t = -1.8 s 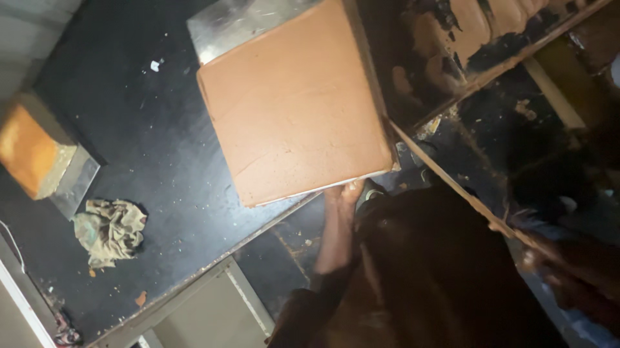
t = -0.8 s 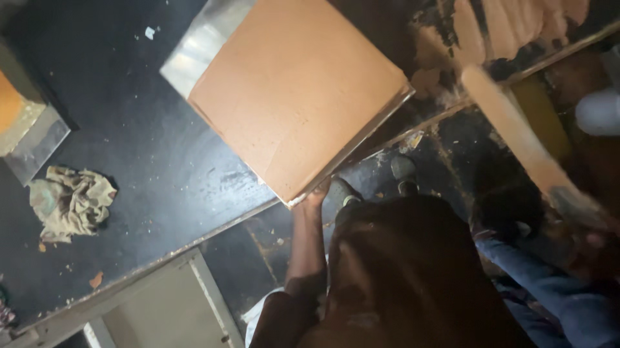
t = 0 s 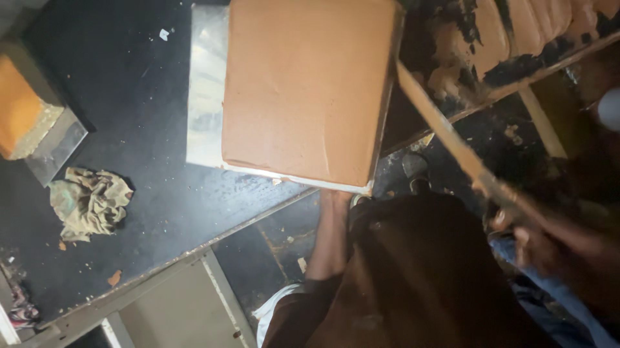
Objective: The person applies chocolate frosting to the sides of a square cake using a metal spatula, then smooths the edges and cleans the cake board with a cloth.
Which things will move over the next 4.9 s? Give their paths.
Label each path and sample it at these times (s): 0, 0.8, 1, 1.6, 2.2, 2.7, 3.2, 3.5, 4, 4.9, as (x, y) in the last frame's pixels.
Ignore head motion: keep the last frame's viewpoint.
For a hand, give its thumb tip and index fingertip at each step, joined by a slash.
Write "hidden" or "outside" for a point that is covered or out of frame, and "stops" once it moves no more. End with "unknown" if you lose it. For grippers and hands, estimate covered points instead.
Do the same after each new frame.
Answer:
square frosted cake on metal board: (302, 92) (300, 102) (302, 91) (295, 96) (273, 133) (275, 99) (280, 89) (272, 106) (276, 120) (289, 89)
long metal spatula with maroon handle: (457, 147) (494, 141) (505, 169) (453, 126) (401, 82) stops
left hand: (323, 146)/(341, 132) (318, 162)/(333, 150) (305, 157)/(322, 145) (278, 200)/(295, 181) (277, 199)/(293, 190) (305, 181)/(315, 176) (315, 203)/(325, 188) (329, 210)/(344, 188) (279, 238)/(307, 210) (221, 210)/(252, 180)
right hand: (535, 203)/(521, 169) (551, 236)/(543, 206) (549, 235)/(541, 208) (375, 113)/(378, 102) (396, 138)/(396, 109) (438, 150)/(453, 122) (448, 166)/(460, 142) (422, 137)/(425, 116) (429, 119)/(427, 119) (452, 93)/(452, 60)

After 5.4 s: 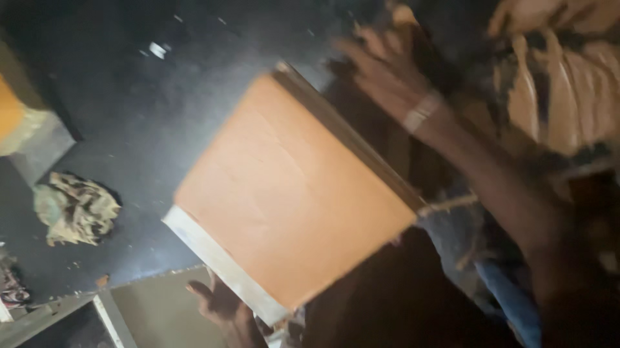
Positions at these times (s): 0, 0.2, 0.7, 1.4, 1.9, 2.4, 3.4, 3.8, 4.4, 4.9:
square frosted cake on metal board: (289, 191) (280, 189) (231, 177) (222, 236) (251, 238) (237, 238) outside outside outside outside
long metal spatula with maroon handle: (405, 19) (405, 19) (428, 129) (465, 304) (365, 212) hidden hidden hidden hidden hidden
triangular serrated icing scraper: hidden hidden hidden hidden hidden hidden (247, 232) (241, 285) (274, 319) outside
left hand: (188, 290)/(220, 249) (196, 282)/(229, 243) (257, 245)/(246, 235) (256, 226)/(251, 217) (235, 236)/(227, 224) (240, 235)/(228, 224) (245, 243)/(231, 237) (241, 306)/(233, 283) (208, 324)/(214, 293) (223, 325)/(224, 284)
right hand: (377, 81)/(353, 60) (384, 127)/(378, 98) (342, 211)/(358, 178) (458, 309)/(456, 296) (357, 226)/(364, 216) (384, 170)/(395, 155) (438, 276)/(426, 259) (355, 288)/(348, 273) (288, 325)/(289, 328) outside

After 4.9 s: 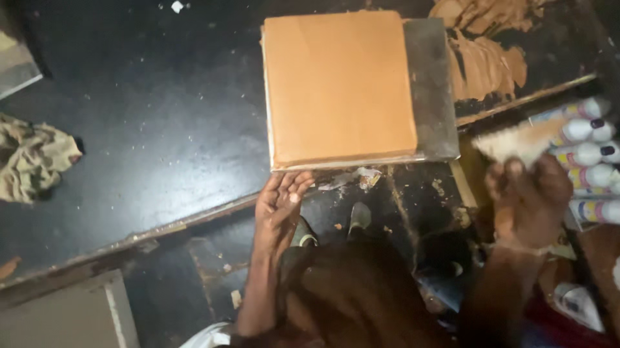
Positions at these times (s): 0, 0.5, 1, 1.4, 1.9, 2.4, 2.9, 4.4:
square frosted cake on metal board: (347, 89) (390, 72) (398, 79) (395, 82) (393, 84) (395, 87) (414, 87) (425, 87)
triangular serrated icing scraper: (518, 142) (467, 38) (456, 27) (445, 22) (441, 34) (444, 88) (459, 152) (534, 143)
left hand: (299, 194)/(294, 163) (349, 176)/(337, 148) (357, 174)/(352, 158) (362, 175)/(355, 164) (369, 178)/(364, 170) (372, 178)/(367, 167) (376, 180)/(366, 170) (356, 189)/(346, 177)
right hand: (510, 165)/(516, 160) (470, 60)/(469, 53) (458, 49)/(455, 55) (445, 50)/(449, 62) (441, 63)/(446, 70) (450, 113)/(453, 112) (469, 174)/(469, 165) (524, 160)/(511, 159)

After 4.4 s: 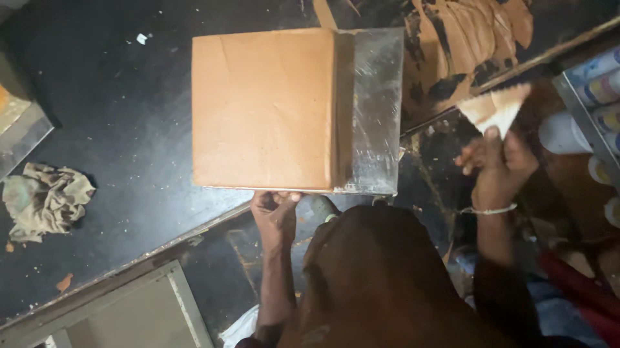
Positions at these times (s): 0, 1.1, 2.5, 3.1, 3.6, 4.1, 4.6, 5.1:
square frosted cake on metal board: (276, 110) (275, 114) (285, 119) (291, 108) (273, 101) (252, 106) stops
triangular serrated icing scraper: (495, 108) (335, 82) (438, 135) (497, 135) (385, 79) (330, 51) (317, 84) (315, 152)
left hand: (298, 195)/(284, 186) (304, 196)/(291, 185) (311, 200)/(296, 192) (343, 190)/(342, 174) (249, 191)/(265, 170) (273, 198)/(271, 184) (274, 197)/(274, 174) (281, 194)/(280, 176)
right hand: (483, 131)/(472, 130) (345, 110)/(349, 113) (433, 159)/(446, 138) (502, 156)/(495, 158) (394, 104)/(388, 103) (341, 86)/(337, 86) (320, 116)/(327, 127) (320, 176)/(327, 175)

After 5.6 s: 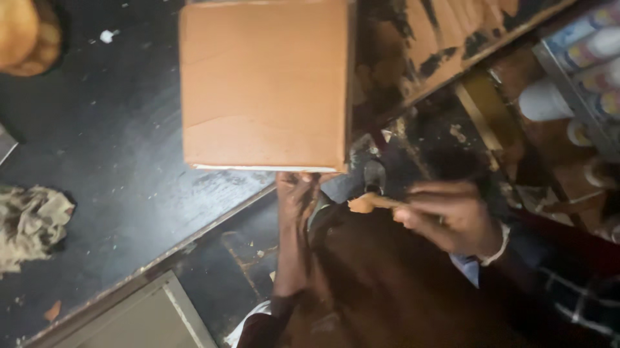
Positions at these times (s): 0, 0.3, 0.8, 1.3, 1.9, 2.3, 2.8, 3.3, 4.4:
square frosted cake on metal board: (266, 85) (266, 81) (273, 79) (277, 90) (261, 79) (250, 83) (253, 82) (258, 81) (274, 86)
triangular serrated icing scraper: (373, 203) (502, 84) (481, 99) (477, 102) (396, 18) (357, 27) (338, 144) (445, 132) (487, 116)
left hand: (307, 173)/(300, 148) (310, 175)/(301, 148) (314, 174)/(302, 155) (336, 170)/(331, 148) (269, 190)/(285, 156) (288, 185)/(293, 169) (297, 182)/(299, 167) (306, 183)/(304, 167) (353, 163)/(351, 145)
right hand: (404, 207)/(397, 204) (494, 105)/(496, 92) (488, 119)/(487, 101) (483, 125)/(470, 131) (404, 48)/(397, 56) (372, 64)/(365, 61) (353, 166)/(353, 152) (458, 154)/(443, 153) (481, 135)/(475, 133)

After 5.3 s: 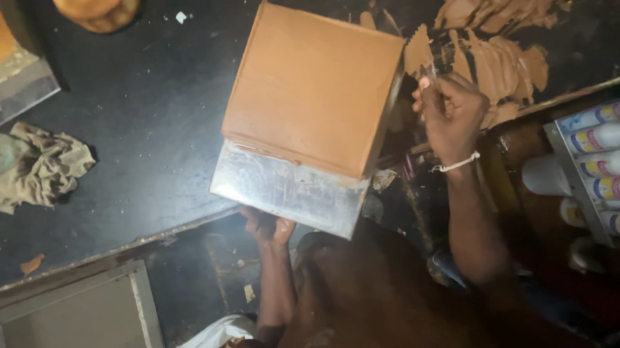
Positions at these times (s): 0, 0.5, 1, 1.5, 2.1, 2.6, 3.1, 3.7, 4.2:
square frosted cake on metal board: (310, 102) (306, 103) (303, 109) (287, 112) (300, 98) (329, 105) (320, 111) (322, 109) (328, 105)
triangular serrated icing scraper: (419, 54) (391, 101) (367, 184) (532, 140) (531, 136) (553, 114) (465, 55) (421, 96) (404, 160)
left hand: (238, 212)/(262, 184) (247, 212)/(269, 180) (255, 210)/(267, 199) (246, 214)/(251, 203) (262, 189)/(269, 174) (268, 187)/(276, 173) (282, 192)/(272, 186) (269, 197)/(275, 184) (291, 205)/(292, 190)
right hand: (425, 80)/(419, 84) (398, 125)/(395, 120) (378, 203)/(379, 188) (527, 157)/(515, 153) (535, 154)/(543, 139) (559, 136)/(545, 136) (469, 78)/(465, 83) (420, 115)/(424, 114) (407, 176)/(413, 171)

